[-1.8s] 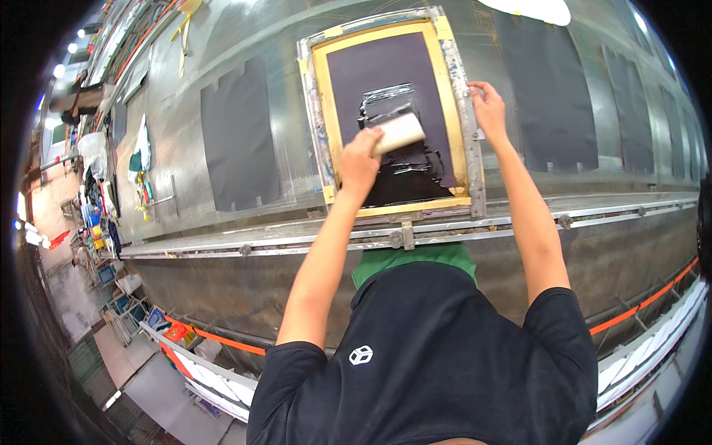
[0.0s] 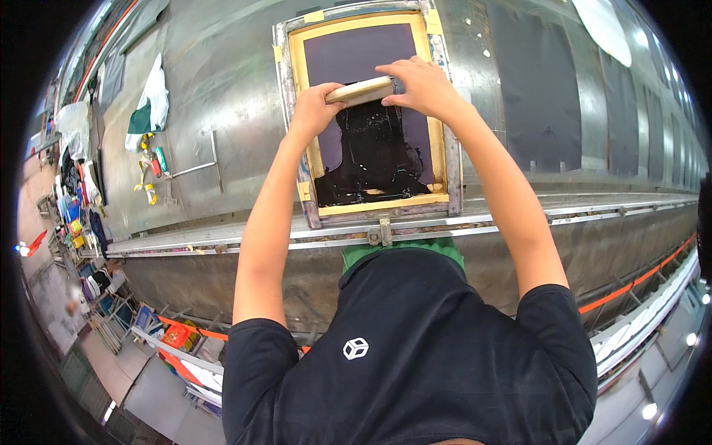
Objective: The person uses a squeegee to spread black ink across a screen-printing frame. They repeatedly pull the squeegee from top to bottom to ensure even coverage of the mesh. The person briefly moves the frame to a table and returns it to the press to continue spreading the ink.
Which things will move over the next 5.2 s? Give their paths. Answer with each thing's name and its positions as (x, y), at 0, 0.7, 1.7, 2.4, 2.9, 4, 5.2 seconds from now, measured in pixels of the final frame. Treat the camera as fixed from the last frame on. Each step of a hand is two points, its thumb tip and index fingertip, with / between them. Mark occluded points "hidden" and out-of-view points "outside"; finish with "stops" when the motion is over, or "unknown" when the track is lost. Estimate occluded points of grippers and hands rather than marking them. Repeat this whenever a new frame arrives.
purple screen-printing frame: (367, 109) (367, 109) (370, 104) (362, 104) (246, 150) (186, 255) (119, 246)
wooden squeegee: (360, 90) (372, 101) (368, 107) (316, 175) (209, 216) (210, 335) (129, 312)
left hand: (343, 112)/(346, 96) (344, 113)/(355, 97) (346, 124)/(352, 107) (316, 193)/(306, 179) (216, 238)/(220, 218) (225, 348)/(216, 329) (141, 322)/(139, 308)
right hand: (390, 94)/(388, 73) (401, 108)/(392, 92) (455, 88)/(456, 81) (481, 82)/(471, 77) (423, 24)/(407, 3) (224, 70)/(213, 61) (134, 140)/(114, 126)

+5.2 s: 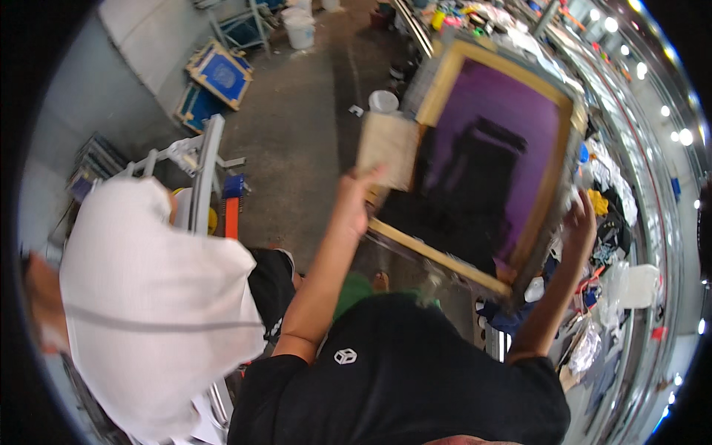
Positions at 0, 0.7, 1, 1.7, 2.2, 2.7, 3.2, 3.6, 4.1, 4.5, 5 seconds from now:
purple screen-printing frame: (484, 167) (363, 26) (352, 6) outside outside outside outside outside outside outside outside
wooden squeegee: (388, 151) (310, 25) (306, 7) (277, 7) outside outside outside outside outside outside outside
left hand: (382, 169)/(381, 164) (302, 26)/(301, 29) (298, 10)/(297, 12) (277, 7)/(275, 10) outside outside outside outside outside outside outside
right hand: (574, 207)/(575, 190) (448, 38)/(442, 44) (418, 16)/(413, 22) outside outside outside outside outside outside outside outside

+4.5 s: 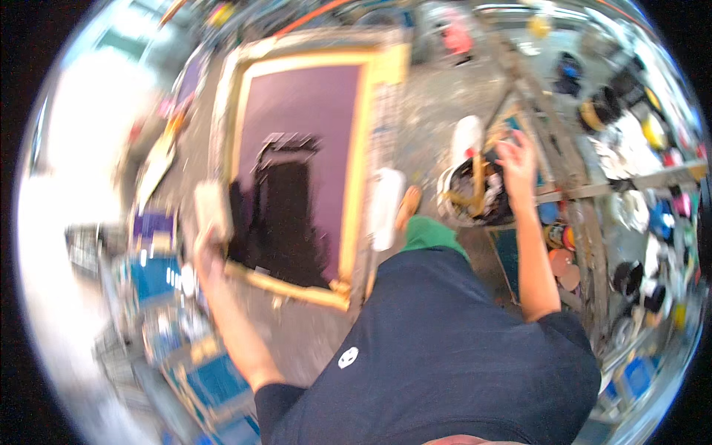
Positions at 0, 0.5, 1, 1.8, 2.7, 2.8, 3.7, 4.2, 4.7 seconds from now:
purple screen-printing frame: (298, 169) (303, 51) outside outside hidden hidden hidden hidden hidden
wooden squeegee: (214, 211) (229, 76) outside outside hidden hidden hidden hidden hidden
left hand: (209, 227)/(213, 220) (223, 81)/(228, 82) outside outside unknown
right hand: (500, 145)/(512, 130) (395, 52)/(396, 46) outside outside unknown

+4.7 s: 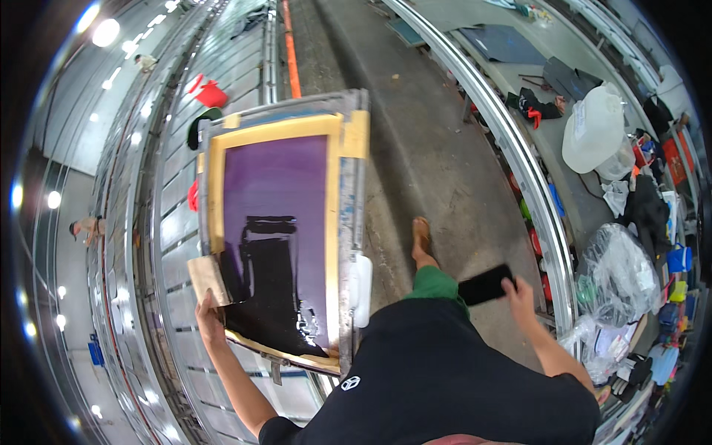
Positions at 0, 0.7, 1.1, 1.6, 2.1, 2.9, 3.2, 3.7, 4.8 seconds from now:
purple screen-printing frame: (278, 236) (225, 239) (225, 269) (256, 283) (273, 289) (230, 212) (226, 144) (223, 87) (200, 93)
wooden squeegee: (210, 280) (203, 301) (219, 326) (261, 329) (297, 323) (203, 260) (180, 185) (171, 169) (165, 154)
black smartphone: (486, 285) (290, 72) (261, 114) (233, 162) (232, 161) (236, 144) hidden hidden hidden
left hand: (206, 297)/(210, 289) (206, 310)/(209, 308) (224, 328)/(229, 331) (260, 321)/(271, 338) (298, 307)/(310, 330) (203, 261)/(207, 269) (179, 185)/(182, 195) (169, 170)/(173, 178) (162, 160)/(165, 159)
right hand: (503, 281)/(501, 284) (309, 78)/(305, 79) (273, 109)/(270, 116) (238, 166)/(238, 163) (250, 174)/(237, 158) (312, 114)/(306, 114) (310, 72)/(301, 71) (286, 38)/(276, 39) (229, 66)/(230, 64)

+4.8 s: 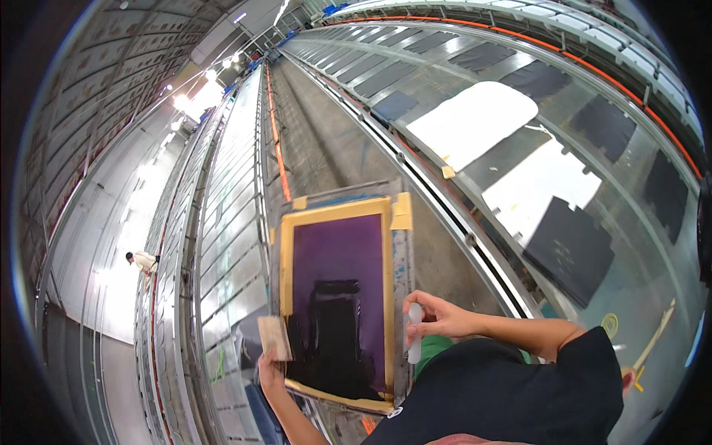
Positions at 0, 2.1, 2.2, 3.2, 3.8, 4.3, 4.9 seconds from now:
purple screen-printing frame: (336, 300) (397, 87) (398, 88) (396, 87) (396, 87) (396, 87) (407, 102)
wooden squeegee: (275, 338) (373, 97) (371, 97) (414, 93) (409, 96) (389, 111) (392, 113)
left hand: (272, 349)/(274, 342) (369, 99)/(369, 101) (369, 101)/(369, 102) (407, 93)/(413, 91) (402, 97)/(408, 92) (383, 109)/(390, 106) (382, 114)/(389, 109)
right hand: (407, 332)/(402, 316) (438, 109)/(444, 108) (439, 109)/(445, 108) (417, 97)/(423, 96) (410, 101)/(415, 96) (391, 119)/(397, 111) (443, 112)/(449, 115)

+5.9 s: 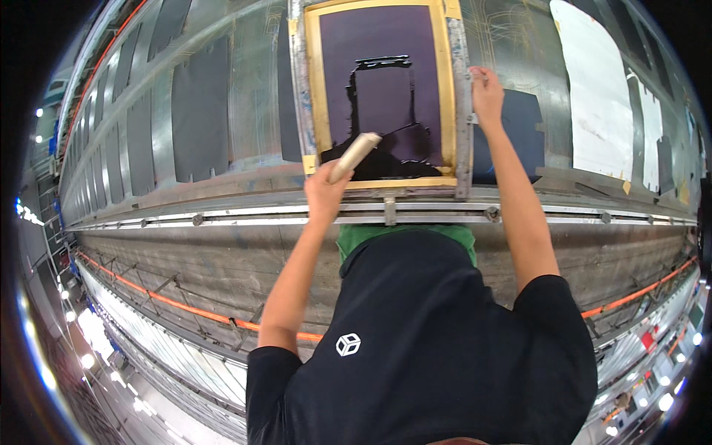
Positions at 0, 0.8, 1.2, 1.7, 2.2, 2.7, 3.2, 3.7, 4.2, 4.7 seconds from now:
purple screen-printing frame: (380, 91) (334, 99) (334, 99) (334, 99) (334, 99) (344, 98) (295, 103) (210, 125) stops
wooden squeegee: (354, 157) (334, 92) (346, 114) (339, 93) (347, 159) (336, 90) (306, 172) (214, 182) (204, 111) (208, 174)
left hand: (353, 172)/(346, 161) (319, 106)/(319, 96) (324, 123)/(333, 106) (318, 103)/(323, 87) (319, 165)/(331, 150) (323, 100)/(324, 86) (288, 188)/(292, 168) (205, 195)/(204, 180) (196, 122)/(197, 111) (200, 178)/(201, 165)
right hand: (476, 69)/(473, 70) (410, 72)/(417, 61) (368, 124)/(361, 103) (365, 99)/(358, 82) (368, 170)/(363, 148) (429, 76)/(432, 70) (385, 60)/(383, 59) (260, 94)/(262, 92) (214, 110)/(213, 95) (220, 179)/(214, 166)

